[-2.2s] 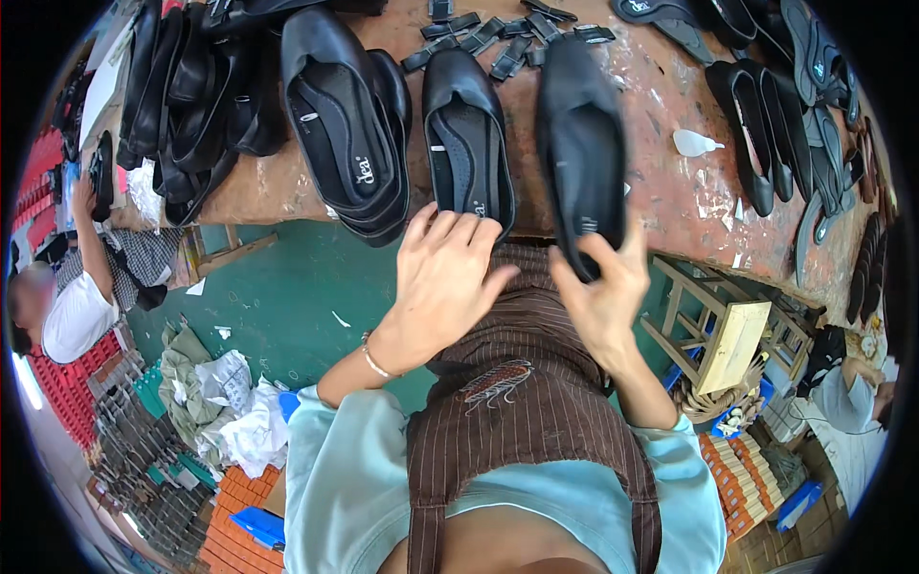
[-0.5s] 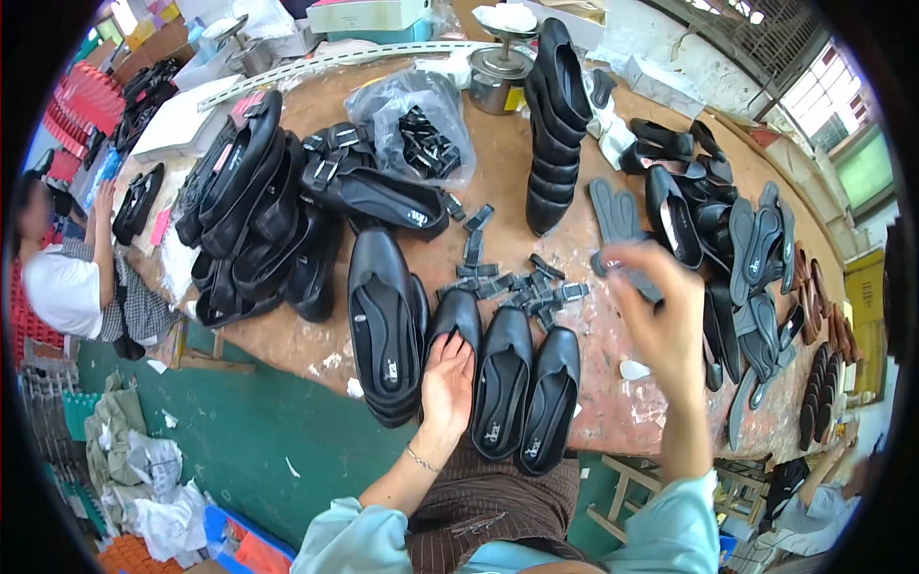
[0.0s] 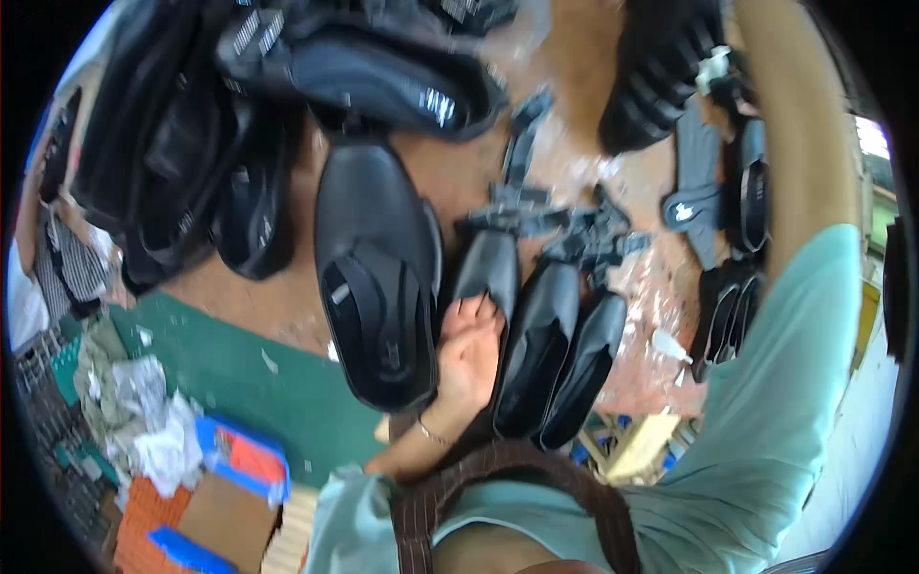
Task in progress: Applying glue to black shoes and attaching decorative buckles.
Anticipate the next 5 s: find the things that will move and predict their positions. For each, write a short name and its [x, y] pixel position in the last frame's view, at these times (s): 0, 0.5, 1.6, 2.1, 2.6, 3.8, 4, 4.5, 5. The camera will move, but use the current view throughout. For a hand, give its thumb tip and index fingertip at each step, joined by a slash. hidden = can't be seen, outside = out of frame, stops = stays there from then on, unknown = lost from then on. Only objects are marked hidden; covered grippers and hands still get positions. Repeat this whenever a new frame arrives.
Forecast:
black flat shoe: [586, 370] [586, 370] [586, 370] [586, 370] [586, 370] [587, 356] [571, 384] stops
black flat shoe: [481, 309] [474, 298] [484, 291] [476, 316] [467, 292] [486, 339] stops
white cloth: hidden [481, 197] [535, 344] hidden hidden hidden hidden hidden hidden
small white glue bottle: [668, 344] [668, 344] [668, 344] [668, 344] [668, 344] [665, 362] [639, 384] [606, 382] [603, 380]
left hand: [483, 329]/[474, 305] [492, 334]/[483, 281] [500, 330]/[486, 258] [487, 343]/[470, 291] [489, 307]/[475, 255] [580, 338]/[586, 343] [558, 369]/[568, 377] [573, 381]/[571, 381] [572, 383]/[570, 386]

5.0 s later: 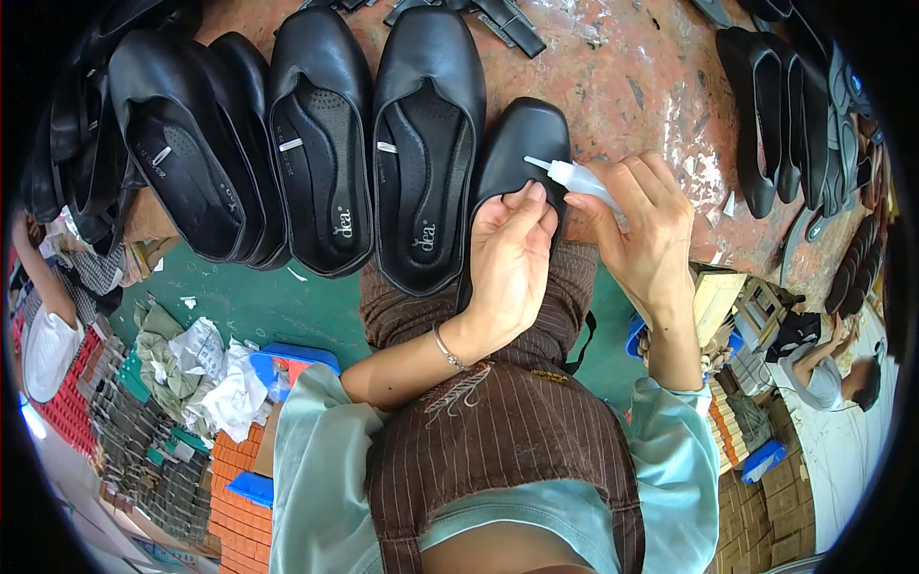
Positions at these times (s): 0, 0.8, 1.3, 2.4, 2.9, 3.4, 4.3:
black flat shoe: [518, 189] [520, 190] [519, 190] [525, 200] [531, 185] [518, 186] [41, 211]
small white glue bottle: [580, 179] [578, 178] [602, 184] [696, 113] stops
black strap buckle: hidden hidden hidden [527, 25] [591, 93] [537, 159] hidden
left hand: [530, 191]/[525, 195] [532, 192]/[525, 198] [531, 192]/[522, 197] [519, 195]/[500, 211] [533, 181]/[520, 193] [522, 190]/[536, 164] unknown
right hand: [576, 194]/[598, 176] [576, 194]/[604, 188] [599, 199]/[616, 178] [548, 54]/[563, 43] [596, 128]/[609, 78] [559, 187]/[555, 145] [590, 167]/[589, 160]

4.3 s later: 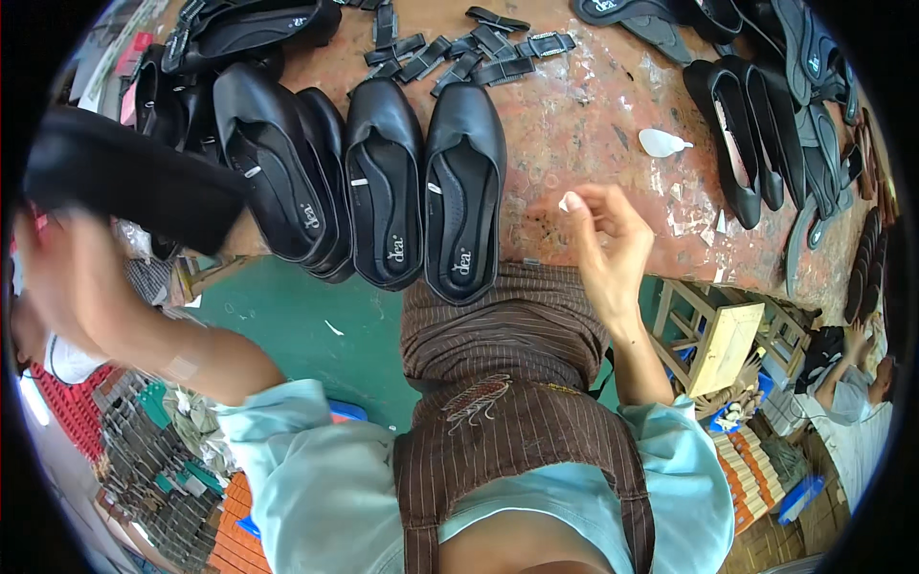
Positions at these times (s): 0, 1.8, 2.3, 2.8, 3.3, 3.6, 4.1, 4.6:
black flat shoe: [464, 189] [506, 255] [507, 252] [507, 252] [506, 253] [505, 250] [510, 258] [522, 241]
small white glue bottle: [661, 142] [549, 235] [549, 235] [555, 235] [556, 238] [586, 228] [674, 169] [668, 164]
black strap buckle: [504, 69] [504, 69] [504, 69] [504, 69] [504, 69] [504, 69] [504, 69] [520, 104]
right hand: [585, 199]/[585, 195] [548, 250]/[564, 229] [552, 249]/[576, 243] [557, 251]/[579, 243] [556, 253]/[573, 237] [580, 237]/[589, 216] [656, 172]/[673, 150] [538, 95]/[520, 61]

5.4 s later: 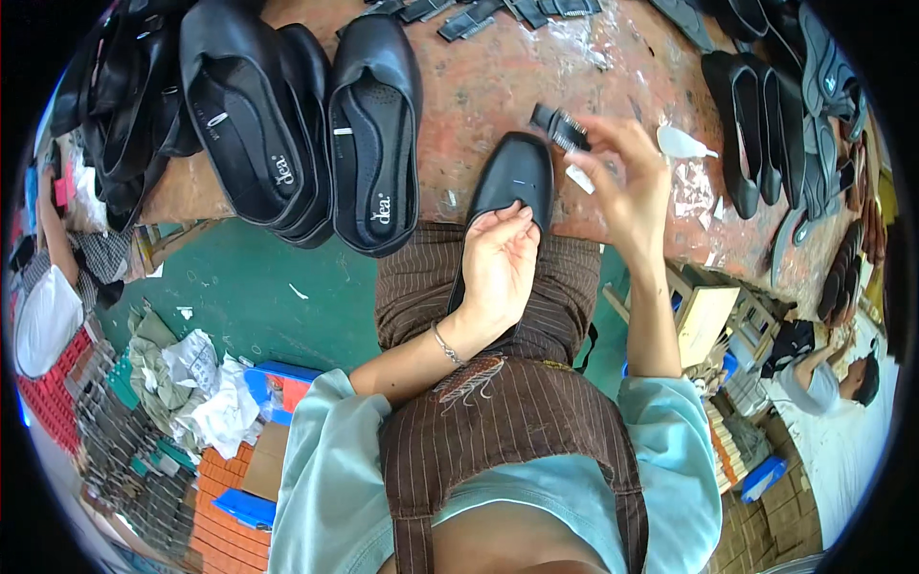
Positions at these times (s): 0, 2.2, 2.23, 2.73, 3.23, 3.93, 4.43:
black flat shoe: [375, 133] [375, 133] [375, 133] [373, 125] [496, 231] [513, 219] [512, 214]
small white glue bottle: [682, 142] [682, 142] [682, 142] [682, 142] [682, 142] [680, 156] [575, 204]
right hand: [568, 161]/[575, 121] [778, 517]/[690, 532] [777, 516]/[688, 531] [765, 522]/[653, 541] [744, 440]/[680, 419] [665, 149]/[674, 138] [564, 220]/[578, 190]

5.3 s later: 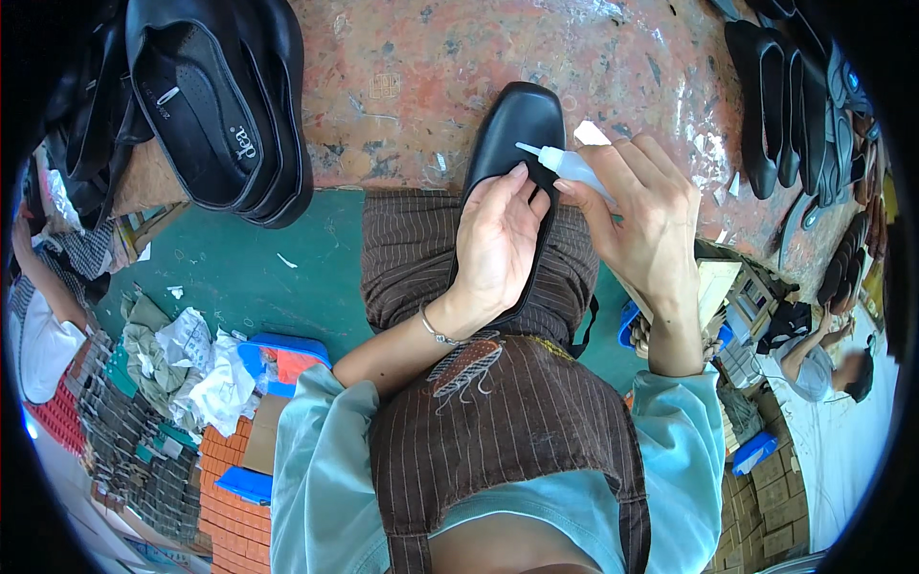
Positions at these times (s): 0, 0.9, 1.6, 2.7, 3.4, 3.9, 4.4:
black flat shoe: [510, 179] [511, 180] [508, 185] [515, 184] [510, 182] [480, 216] hidden
small white glue bottle: [573, 166] [591, 172] [703, 99] stops
black strap buckle: outside outside outside [526, 137] [521, 137] [461, 196] hidden
left hand: [511, 168]/[530, 159] [515, 164]/[527, 166] [500, 174]/[514, 162] [484, 162]/[525, 133] [516, 142]/[536, 130] [439, 203]/[480, 162] unknown
right hand: [574, 182]/[596, 169] [592, 189]/[607, 165] [705, 138]/[744, 120] [546, 165]/[546, 120] [543, 164]/[541, 118] [642, 153]/[641, 125] [232, 94]/[269, 38]

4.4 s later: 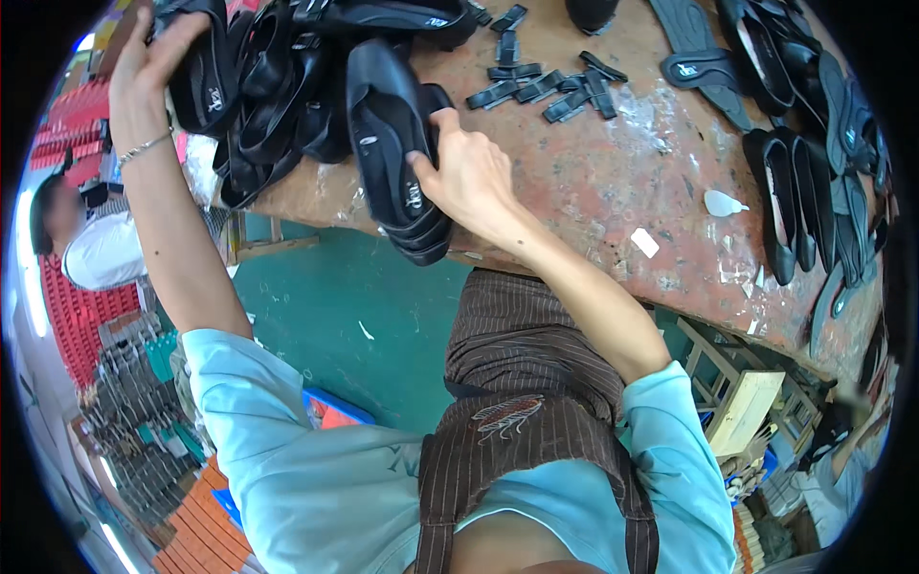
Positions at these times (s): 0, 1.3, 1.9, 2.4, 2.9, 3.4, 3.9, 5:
black flat shoe: [391, 132] [572, 264] [570, 259] [568, 258] [567, 258] [567, 259] [569, 264] [571, 256]
small white glue bottle: [721, 204] [689, 244] [615, 257] [611, 252] [609, 251] [637, 254] [717, 211] [717, 211]
black strap buckle: [567, 105] [567, 105] [567, 105] [567, 105] [567, 105] [567, 105] [567, 105] [627, 192]
left hand: [150, 21]/[170, 16] [575, 281]/[560, 275] [583, 280]/[581, 266] [584, 281]/[584, 260] [586, 278]/[584, 265] [579, 278]/[573, 271] [576, 283]/[568, 273] [554, 257]/[571, 256]
right hand: [419, 156]/[446, 129] [677, 245]/[682, 238] [618, 272]/[627, 255] [618, 270]/[628, 259] [618, 270]/[629, 261] [645, 270]/[653, 257] [719, 239]/[749, 227] [644, 206]/[643, 183]

